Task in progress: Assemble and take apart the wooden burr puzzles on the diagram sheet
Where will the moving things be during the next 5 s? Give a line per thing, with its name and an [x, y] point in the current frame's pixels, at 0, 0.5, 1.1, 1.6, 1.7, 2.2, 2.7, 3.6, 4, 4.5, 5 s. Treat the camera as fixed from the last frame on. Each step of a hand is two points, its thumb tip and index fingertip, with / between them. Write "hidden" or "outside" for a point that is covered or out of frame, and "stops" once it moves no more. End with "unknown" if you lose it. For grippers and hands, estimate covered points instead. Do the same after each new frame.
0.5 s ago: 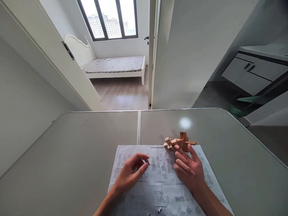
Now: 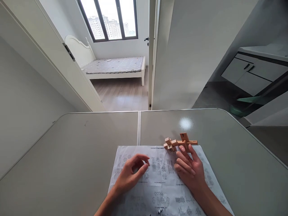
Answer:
reddish-brown wooden slat with C-shaped notch: [185, 143] [185, 144] [186, 143] [185, 143] [185, 143] [184, 142] [171, 156] [150, 171] [146, 169] [151, 172] [152, 172]
notched wooden slat marked 1: [185, 142] [186, 141] [186, 142] [186, 142] [186, 142] [187, 144] [166, 159] [151, 174] [150, 168] stops
slotted wooden slat marked 2: [189, 142] [189, 142] [189, 142] [189, 143] [189, 144] [190, 149] [169, 166] [151, 177] [149, 171] [151, 168] [152, 168]
left hand: [148, 164]/[150, 162] [148, 164]/[149, 162] [149, 164]/[150, 163] [148, 164]/[149, 162] [148, 164]/[149, 162] [148, 164]/[149, 162] [150, 166]/[151, 164] [154, 200]/[153, 160] [153, 189]/[150, 155] [152, 186]/[152, 156] [154, 185]/[151, 155]
right hand: [187, 145]/[185, 151] [188, 146]/[183, 147] [187, 146]/[182, 144] [185, 146]/[181, 145] [184, 146]/[180, 146] [178, 150]/[168, 154] [159, 166]/[155, 170] [151, 180]/[154, 189] [160, 168]/[156, 168] [158, 167]/[166, 177] [158, 167]/[166, 177]

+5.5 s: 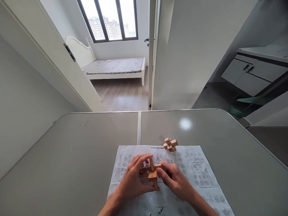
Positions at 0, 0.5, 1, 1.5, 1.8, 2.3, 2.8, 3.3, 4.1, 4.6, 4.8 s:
reddish-brown wooden slat with C-shaped notch: [153, 175] [154, 174] [153, 170] [152, 179] [149, 175] [135, 151] [129, 150] [128, 152] [125, 156] stops
notched wooden slat marked 1: [150, 169] [151, 168] [153, 165] [152, 160] [158, 153] [157, 154] [155, 158] [154, 162] [153, 167] [152, 170] [154, 173]
slotted wooden slat marked 2: [153, 170] [154, 171] [154, 170] [155, 161] [160, 155] [160, 156] [157, 159] [157, 164] [157, 170] [155, 173] [157, 177]
left hand: [158, 189]/[153, 157] [157, 190]/[151, 155] [157, 185]/[157, 168] [156, 181]/[154, 179] [152, 178]/[147, 176] [136, 152]/[137, 149] [130, 148]/[130, 149] [130, 148]/[127, 153] [147, 167]/[148, 179] [147, 167]/[147, 177] [149, 170]/[149, 179]
right hand: [157, 168]/[166, 178] [158, 170]/[161, 181] [159, 166]/[162, 180] [161, 162]/[162, 174] [167, 155]/[165, 167] [166, 156]/[165, 167] [164, 160]/[164, 171] [164, 162]/[164, 174] [162, 166]/[163, 179] [166, 179]/[149, 169] [168, 176]/[150, 164]

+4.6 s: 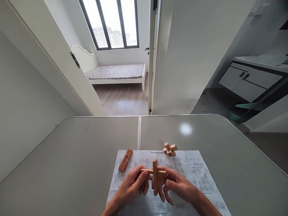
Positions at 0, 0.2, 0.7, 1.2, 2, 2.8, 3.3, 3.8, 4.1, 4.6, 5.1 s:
notched wooden slat marked 1: [153, 173] [154, 177] [153, 175] [154, 173] [153, 173] [153, 173] [154, 173] [156, 174] [158, 175] stops
slotted wooden slat marked 2: [155, 177] [157, 181] [159, 181] [159, 179] [159, 180] [162, 180] [166, 180] [170, 179] [173, 179] stops
left hand: [147, 171]/[147, 182] [149, 174]/[150, 184] [148, 170]/[148, 182] [148, 170]/[149, 181] [148, 170]/[149, 181] [148, 170]/[148, 180] [148, 169]/[148, 180] [148, 169]/[146, 181] [150, 172]/[147, 184] [151, 173]/[148, 184] [151, 174]/[150, 187]
right hand: [167, 183]/[150, 173] [168, 180]/[151, 168] [167, 180]/[151, 168] [166, 180]/[152, 168] [167, 180]/[152, 169] [166, 177]/[155, 171] [166, 175]/[159, 172] [170, 173]/[165, 170] [171, 171]/[166, 171] [174, 174]/[165, 175] [172, 172]/[164, 174]

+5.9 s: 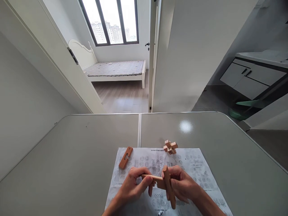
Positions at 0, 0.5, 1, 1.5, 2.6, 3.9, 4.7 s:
notched wooden slat marked 1: [154, 179] [155, 178] [146, 163] [148, 167] [149, 170] hidden [131, 150]
slotted wooden slat marked 2: [169, 187] [169, 183] [167, 172] [160, 172] [156, 175] [141, 156] [141, 154]
left hand: [153, 175]/[152, 187] [153, 175]/[154, 187] [145, 163]/[145, 170] [147, 167]/[143, 173] [148, 171]/[147, 169] [137, 158]/[134, 149] [136, 157]/[138, 152]
right hand: [168, 181]/[159, 185] [169, 179]/[161, 183] [164, 166]/[164, 170] [158, 167]/[156, 160] [158, 169]/[154, 163] [160, 170]/[154, 163] [161, 167]/[156, 160]

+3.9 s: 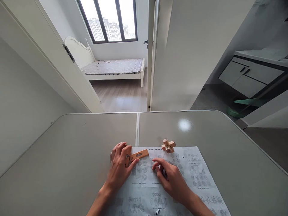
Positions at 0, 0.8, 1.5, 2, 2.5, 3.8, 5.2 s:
notched wooden slat marked 1: hidden [129, 149] [129, 154] [128, 155] [129, 152] [127, 156] [126, 155]
slotted wooden slat marked 2: [139, 155] [139, 154] [139, 157] [139, 157] [140, 157] [133, 153] [133, 153]
pale six-piece wooden burr puzzle: [168, 146] [168, 146] [168, 146] [169, 145] [164, 146] [161, 148] [148, 171]
left hand: [135, 157]/[132, 149] [134, 157]/[136, 152] [135, 161]/[132, 161] [134, 161]/[135, 153] [135, 160]/[135, 158] [133, 157]/[132, 150] [148, 181]/[148, 159]
right hand: [158, 169]/[152, 162] [159, 166]/[154, 160] [164, 158]/[164, 148] [165, 155]/[167, 145] [164, 156]/[164, 148] [162, 158]/[162, 157] [156, 171]/[153, 170]

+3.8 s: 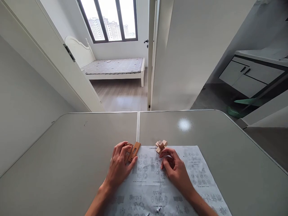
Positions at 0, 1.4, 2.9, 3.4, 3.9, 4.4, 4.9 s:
pale six-piece wooden burr puzzle: [162, 147] [149, 169] [149, 171] [151, 172] [151, 176] stops
left hand: [134, 156]/[132, 149] [148, 180]/[149, 158] [153, 189]/[152, 159] [152, 192]/[153, 162] [155, 202]/[154, 167] [158, 199]/[155, 166] [154, 202]/[155, 166]
right hand: [163, 157]/[162, 155] [157, 169]/[154, 168] [152, 176]/[150, 175] [150, 182]/[150, 179] [151, 180]/[153, 185] [149, 183]/[152, 182] [151, 180]/[154, 191]

